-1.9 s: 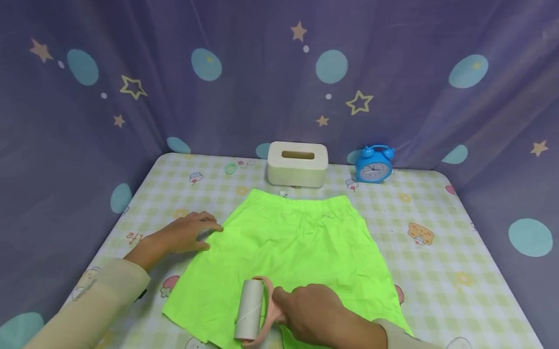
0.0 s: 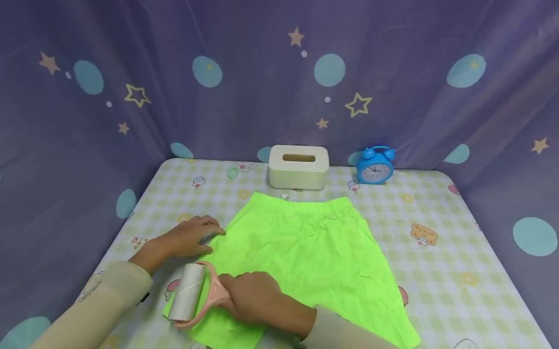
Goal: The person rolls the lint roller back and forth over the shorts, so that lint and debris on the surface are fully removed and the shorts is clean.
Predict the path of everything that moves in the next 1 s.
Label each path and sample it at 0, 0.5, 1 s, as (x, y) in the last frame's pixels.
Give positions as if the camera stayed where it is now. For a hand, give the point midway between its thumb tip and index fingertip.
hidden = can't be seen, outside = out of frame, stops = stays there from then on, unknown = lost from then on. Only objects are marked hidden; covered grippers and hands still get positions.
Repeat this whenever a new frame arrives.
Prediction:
pink-handled lint roller: (199, 293) (262, 249) (349, 203)
right hand: (214, 297) (273, 251) (359, 211)

